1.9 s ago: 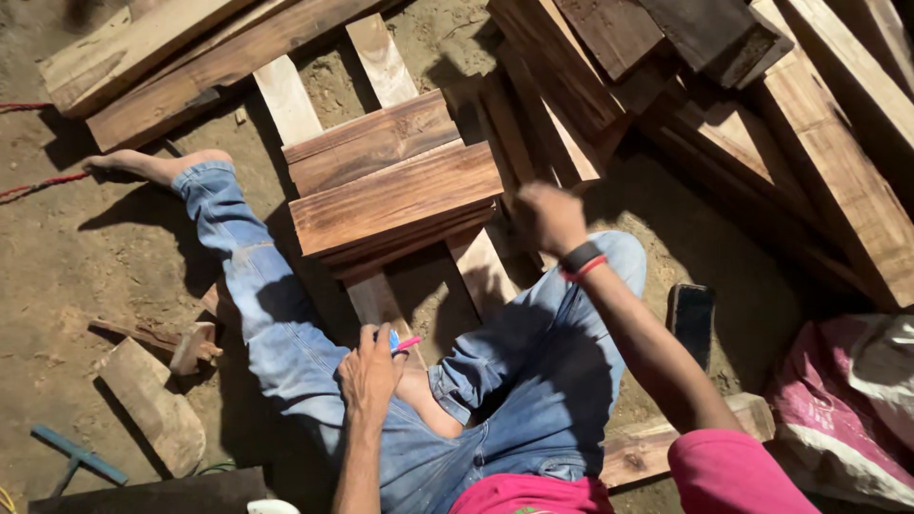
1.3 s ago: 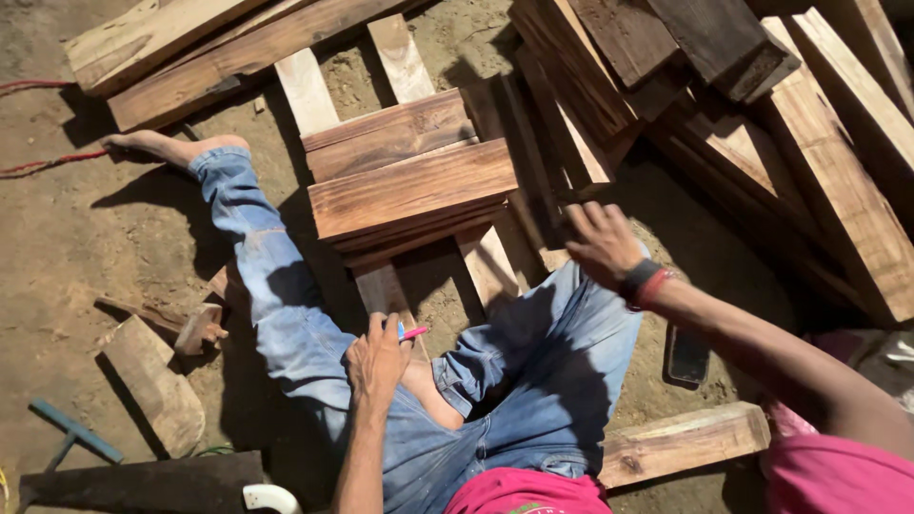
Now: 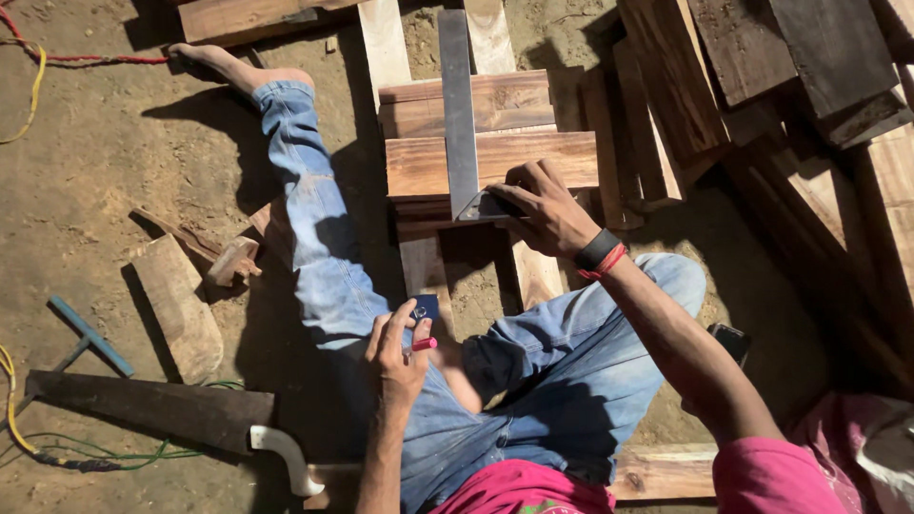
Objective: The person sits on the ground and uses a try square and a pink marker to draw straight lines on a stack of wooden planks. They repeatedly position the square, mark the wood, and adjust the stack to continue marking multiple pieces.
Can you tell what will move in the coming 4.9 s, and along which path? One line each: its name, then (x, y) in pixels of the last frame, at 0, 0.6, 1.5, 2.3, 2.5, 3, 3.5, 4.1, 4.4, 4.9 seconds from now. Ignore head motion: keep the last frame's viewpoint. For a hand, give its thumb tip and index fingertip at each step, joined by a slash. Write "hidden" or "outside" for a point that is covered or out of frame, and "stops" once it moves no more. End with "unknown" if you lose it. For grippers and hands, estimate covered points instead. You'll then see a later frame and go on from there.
metal try square: (460, 143) (463, 150) (462, 143) (461, 144) (461, 146) (533, 197) (525, 153) (463, 147) stops
pink-capped marker: (423, 344) (421, 343) (424, 143) (428, 166) (417, 239) (509, 308) (471, 292) (381, 313) (387, 313) (382, 300)
left hand: (426, 321)/(411, 300) (426, 318)/(412, 297) (443, 129)/(443, 127) (457, 159)/(454, 155) (449, 228)/(445, 218) (543, 302)/(532, 257) (490, 282)/(478, 244) (399, 288)/(374, 261) (407, 288)/(382, 262) (393, 261)/(398, 233)
right hand: (504, 220)/(491, 184) (507, 224)/(493, 185) (503, 226)/(488, 187) (501, 228)/(487, 190) (500, 226)/(488, 186) (536, 301)/(530, 250) (526, 257)/(533, 211) (497, 227)/(490, 187) stops

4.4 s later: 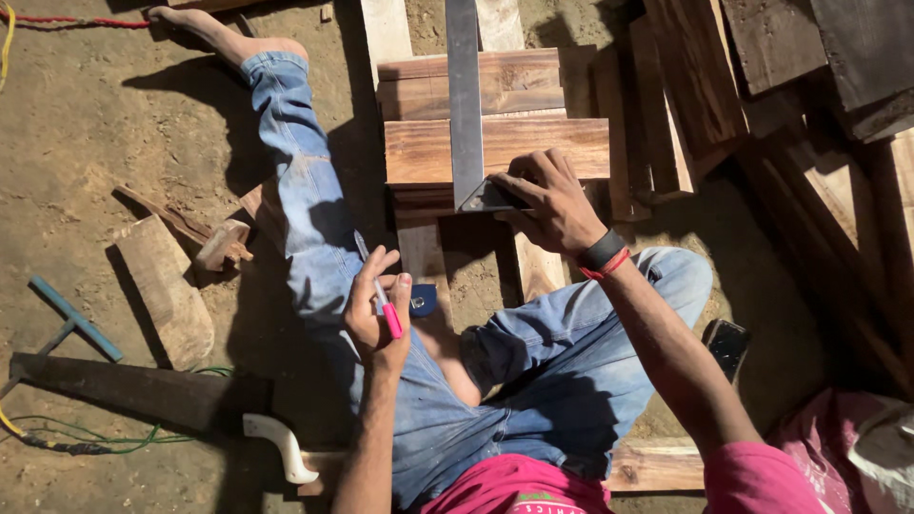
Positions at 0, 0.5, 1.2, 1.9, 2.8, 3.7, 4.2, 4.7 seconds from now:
metal try square: (466, 131) (466, 133) (464, 131) (464, 126) (461, 124) (516, 221) (503, 125) (510, 124)
pink-capped marker: (384, 303) (379, 291) (430, 196) (424, 134) (428, 200) (536, 227) (577, 237) (576, 239)
left hand: (405, 277)/(379, 250) (391, 250)/(396, 221) (448, 177)/(445, 176) (440, 148)/(431, 171) (451, 189)/(447, 190) (524, 351)/(519, 284) (473, 224)/(486, 181) (470, 221)/(489, 180)
right hand: (502, 214)/(494, 172) (507, 215)/(493, 174) (501, 218)/(489, 179) (498, 218)/(490, 183) (497, 217)/(488, 178) (522, 261)/(520, 240) (561, 246)/(551, 242) (561, 249)/(553, 244)

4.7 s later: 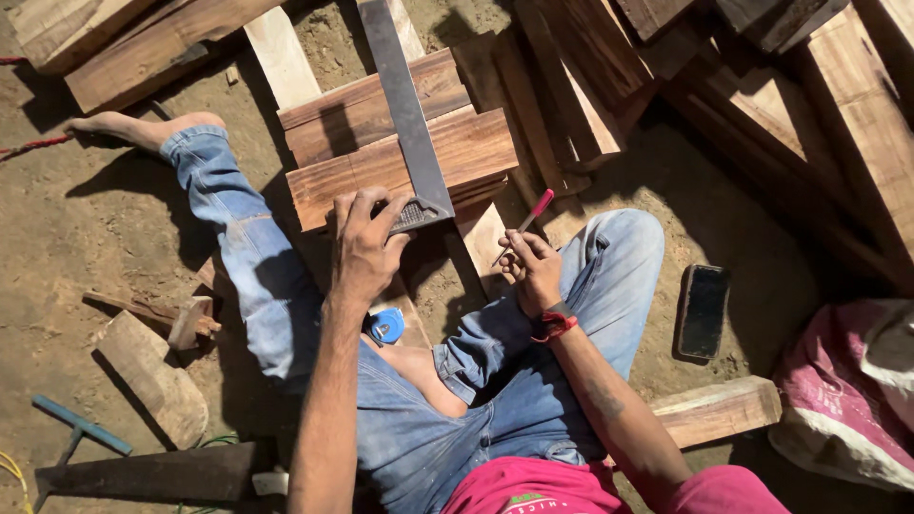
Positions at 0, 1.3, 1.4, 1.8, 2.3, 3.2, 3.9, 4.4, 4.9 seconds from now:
metal try square: (413, 136) (414, 136) (413, 136) (413, 133) (413, 134) (221, 261) (222, 266) (391, 131) (433, 129)
pink-capped marker: (528, 221) (486, 177) (486, 165) (489, 187) (490, 187) (327, 179) (529, 35) (569, 133) (571, 195)
reddish-brown wooden plank: (403, 170) (403, 170) (403, 170) (403, 170) (403, 170) (406, 162) (393, 122) (411, 161) (411, 161)
left hand: (406, 239)/(408, 196) (404, 235)/(410, 196) (403, 234)/(410, 195) (406, 238)/(411, 197) (407, 237)/(410, 193) (328, 304)/(293, 289) (328, 308)/(290, 299) (406, 242)/(394, 202) (434, 230)/(429, 189)
right hand: (516, 236)/(508, 232) (464, 175)/(454, 160) (462, 169)/(453, 155) (469, 189)/(457, 174) (467, 188)/(459, 176) (378, 194)/(341, 154) (510, 114)/(504, 18) (534, 169)/(540, 123) (544, 208)/(540, 186)

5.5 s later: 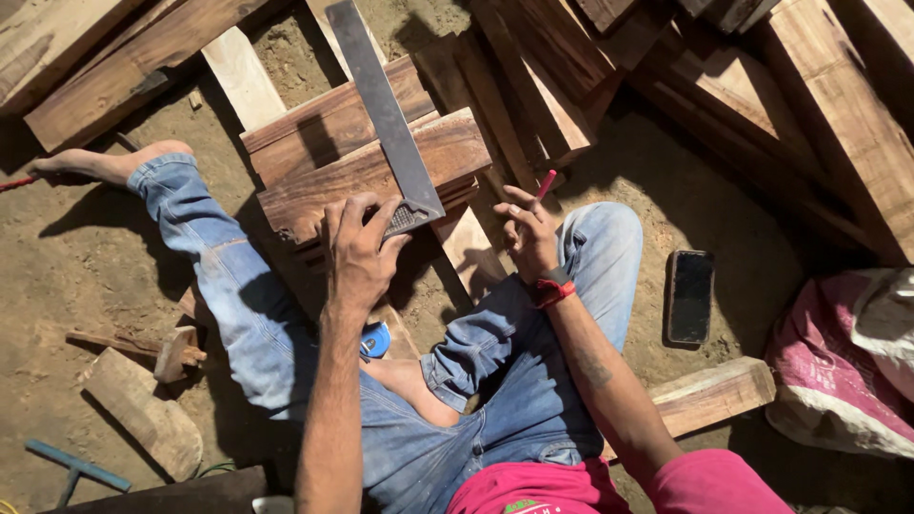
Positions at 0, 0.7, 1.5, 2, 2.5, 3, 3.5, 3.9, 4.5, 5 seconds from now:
metal try square: (397, 140) (395, 136) (395, 131) (395, 134) (396, 133) (397, 133) (387, 144) (416, 241) (430, 180) (350, 147)
pink-capped marker: (541, 193) (543, 193) (589, 177) (453, 134) (461, 137) (461, 144) (538, 170) (411, 249) (278, 315) (286, 356)
left hand: (407, 240)/(396, 199) (407, 237)/(397, 196) (410, 235)/(400, 194) (405, 233)/(401, 194) (399, 232)/(399, 193) (399, 234)/(400, 194) (408, 235)/(387, 200) (455, 302)/(424, 270) (285, 308)/(316, 294) (287, 349)/(313, 335)
right hand: (516, 208)/(509, 188) (526, 199)/(507, 191) (535, 171)/(528, 161) (426, 138)/(418, 117) (437, 157)/(430, 144) (437, 161)/(432, 151) (502, 199)/(500, 189) (431, 309)/(424, 265) (429, 289)/(442, 242) (419, 215)/(396, 186)

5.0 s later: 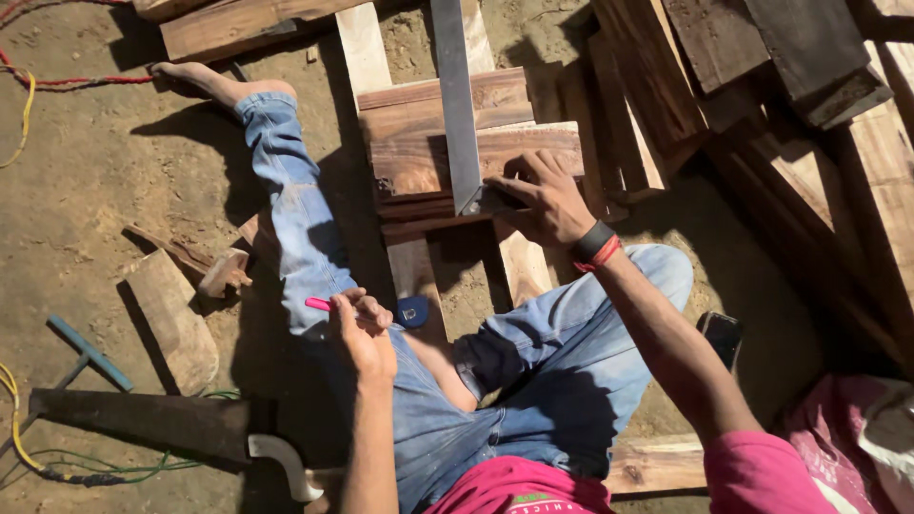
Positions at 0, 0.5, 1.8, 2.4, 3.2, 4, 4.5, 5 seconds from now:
metal try square: (460, 131) (461, 139) (456, 135) (455, 134) (454, 134) (355, 269) (313, 294) (328, 277)
pink-capped marker: (328, 306) (336, 307) (421, 166) (418, 176) (428, 149) (363, 357) (343, 376) (356, 372)
reddish-brown wooden plank: (477, 158) (477, 158) (477, 158) (477, 158) (477, 158) (477, 158) (477, 158) (561, 122)
left hand: (332, 300)/(358, 295) (344, 301)/(368, 295) (437, 154)/(442, 150) (441, 161)/(443, 156) (447, 139)/(444, 128) (384, 319)/(382, 312) (352, 335)/(351, 330) (371, 331)/(372, 329)
right hand: (498, 210)/(489, 177) (502, 217)/(488, 180) (500, 220)/(481, 181) (494, 218)/(480, 181) (491, 216)/(479, 182) (430, 337)/(404, 307) (497, 166)/(454, 128) unknown

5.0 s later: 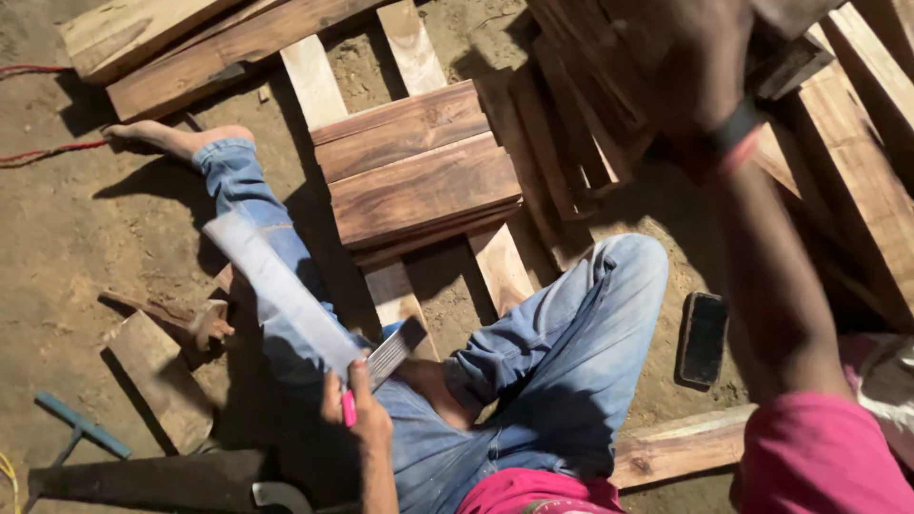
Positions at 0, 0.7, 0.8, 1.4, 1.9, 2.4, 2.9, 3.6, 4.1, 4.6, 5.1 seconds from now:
metal try square: (307, 314) (402, 169) (403, 161) (400, 175) (399, 174) (395, 172) (394, 173) (392, 173) (423, 195) (438, 242) (412, 176)
pink-capped marker: (348, 404) (351, 321) (342, 343) (343, 364) (341, 362) (369, 200) (370, 206) (376, 214) (384, 326) (456, 339) (522, 246)
reddish-brown wooden plank: (513, 130) (656, 45) stops
left hand: (358, 361)/(360, 359) (368, 291)/(351, 274) (353, 309)/(337, 293) (352, 330)/(337, 315) (346, 329)/(341, 308) (382, 175)/(378, 172) (382, 186)/(379, 177) (389, 195)/(386, 193) (419, 301)/(403, 276) (480, 367)/(466, 320) (434, 270)/(424, 232)

